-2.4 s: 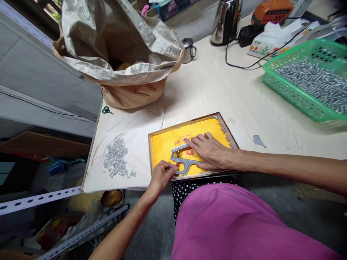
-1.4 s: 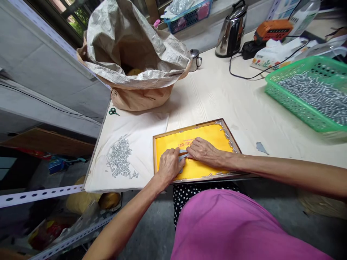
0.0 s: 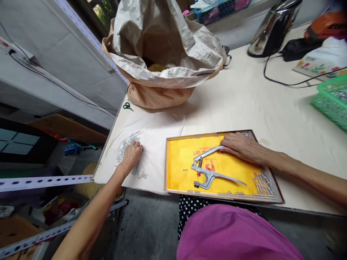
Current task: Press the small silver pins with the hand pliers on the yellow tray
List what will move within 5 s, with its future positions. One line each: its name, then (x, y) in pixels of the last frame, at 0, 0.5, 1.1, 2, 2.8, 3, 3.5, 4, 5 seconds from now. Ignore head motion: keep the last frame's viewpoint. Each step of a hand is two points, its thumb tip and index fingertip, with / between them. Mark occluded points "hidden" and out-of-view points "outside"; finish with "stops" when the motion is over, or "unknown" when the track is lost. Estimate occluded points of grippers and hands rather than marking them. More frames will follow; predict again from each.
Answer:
left hand: (140, 150)/(142, 154) (137, 153)/(141, 151) (196, 176)/(193, 179) (196, 181)/(192, 187) (195, 181)/(193, 188) (193, 180)/(191, 183) (203, 171)/(203, 155) (206, 174)/(208, 169) (138, 139)/(139, 141)
right hand: (219, 150)/(224, 151) (220, 150)/(223, 151) (222, 152)/(224, 151) (216, 154)/(218, 149) (216, 178)/(211, 152) (221, 179)/(212, 156) (214, 167)/(205, 156) (208, 177)/(207, 158) (225, 148)/(226, 149)

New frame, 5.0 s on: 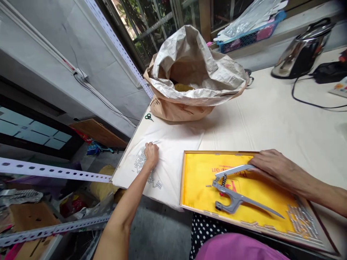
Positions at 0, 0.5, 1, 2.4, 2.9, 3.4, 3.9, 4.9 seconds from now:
grey metal hand pliers: (234, 190) (239, 189) (242, 190) (241, 198) (236, 195) (235, 187) (249, 180) (249, 194)
small silver pin: hidden hidden (226, 197) (223, 204) hidden hidden hidden hidden
left hand: (156, 147)/(157, 149) (161, 146)/(162, 146) (230, 195)/(223, 194) (223, 201)/(221, 204) (229, 203)/(222, 187) (234, 190)/(232, 179) (245, 185)/(249, 177) (157, 158)/(158, 161)
right hand: (249, 168)/(250, 169) (254, 170)/(257, 171) (256, 167)/(260, 169) (254, 213)/(246, 174) (259, 206)/(243, 178) (247, 187)/(243, 185) (262, 191)/(258, 169) (274, 176)/(275, 176)

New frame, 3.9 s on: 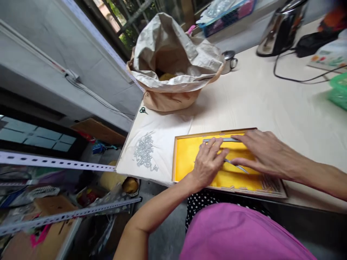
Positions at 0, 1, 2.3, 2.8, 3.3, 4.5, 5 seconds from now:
grey metal hand pliers: (225, 154) (227, 165) (220, 164) (219, 167) (218, 166) (219, 166) (217, 163)
left hand: (221, 158)/(226, 151) (152, 147)/(154, 150) (206, 172)/(206, 175) (205, 175)/(204, 179) (205, 176)/(203, 180) (220, 172)/(220, 151) (223, 168)/(217, 156)
right hand: (234, 160)/(233, 144) (244, 148)/(248, 148) (227, 145)/(230, 145) (228, 146)/(229, 148) (225, 147)/(225, 147) (228, 168)/(220, 152) (226, 163)/(225, 161)

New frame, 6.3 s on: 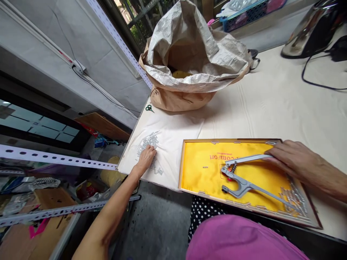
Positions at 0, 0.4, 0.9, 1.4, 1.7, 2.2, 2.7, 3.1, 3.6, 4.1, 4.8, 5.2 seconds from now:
grey metal hand pliers: (243, 178) (243, 179) (238, 177) (233, 175) (235, 178) (235, 180) (231, 180) (235, 176) (238, 174) (244, 174) (234, 179) (236, 180)
small silver pin: hidden hidden (216, 179) (218, 184) (217, 186) (217, 188) hidden hidden hidden hidden hidden hidden
small silver pin: hidden hidden hidden hidden hidden hidden hidden hidden hidden hidden (206, 171) (220, 185)
left hand: (154, 153)/(155, 157) (152, 154)/(153, 157) (217, 178)/(214, 181) (218, 183)/(216, 187) (216, 184)/(215, 187) (216, 185)/(215, 189) (222, 186)/(218, 177) (233, 178)/(231, 160) (241, 182)/(241, 175) (177, 153)/(180, 151) (201, 169)/(201, 170) (220, 183)/(218, 186)
right hand: (265, 162)/(267, 162) (265, 163)/(267, 163) (253, 159)/(256, 157) (246, 156)/(247, 155) (243, 172)/(240, 155) (244, 194)/(238, 158) (252, 189)/(238, 164) (244, 174)/(237, 165) (248, 182)/(246, 163) (268, 157)/(270, 160) (251, 161)/(253, 162) (251, 160)/(253, 161)

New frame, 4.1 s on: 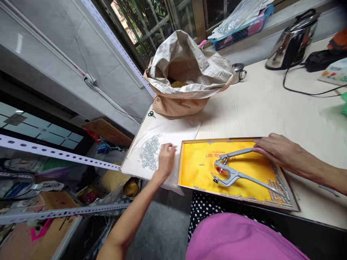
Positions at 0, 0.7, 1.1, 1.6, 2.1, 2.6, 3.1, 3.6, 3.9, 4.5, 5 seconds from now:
grey metal hand pliers: (235, 169) (226, 174) (228, 174) (228, 174) (228, 176) (225, 174) (225, 170) (235, 171) (234, 169) (233, 179) (227, 174)
small silver pin: hidden (201, 167) (214, 179) (213, 182) (213, 184) hidden hidden hidden hidden hidden hidden
left hand: (176, 152)/(179, 150) (197, 165)/(197, 167) (214, 177)/(213, 180) (213, 180)/(212, 184) (213, 181)/(212, 185) (223, 182)/(221, 162) (226, 173)/(225, 164) (240, 184)/(239, 181) (184, 152)/(186, 150) (155, 150)/(157, 151) (198, 168)/(196, 166)
right hand: (253, 152)/(256, 155) (240, 156)/(243, 158) (239, 155)/(242, 157) (238, 156)/(240, 155) (236, 190)/(232, 155) (233, 176)/(226, 158) (232, 169)/(230, 170) (243, 156)/(244, 156) (251, 153)/(254, 154) (250, 163)/(251, 163) (242, 159)/(245, 159)

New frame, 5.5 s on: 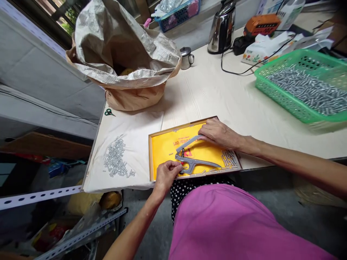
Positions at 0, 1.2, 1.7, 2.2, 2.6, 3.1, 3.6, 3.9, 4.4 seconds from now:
small silver pin: hidden hidden hidden hidden hidden hidden hidden (131, 172) (156, 162)
left hand: (183, 165)/(181, 167) (181, 168)/(180, 171) (191, 163)/(188, 144) (188, 157)/(184, 153) (193, 163)/(196, 161) (132, 165)/(134, 167) (129, 172)/(131, 172) (130, 174)/(132, 174) (156, 164)/(156, 163)
right hand: (198, 139)/(202, 138) (200, 165)/(194, 140) (195, 161)/(187, 144) (195, 151)/(193, 153) (195, 144)/(196, 141) (204, 134)/(207, 134) (203, 136)/(206, 136) (206, 137)/(208, 137) (203, 138)/(206, 138)

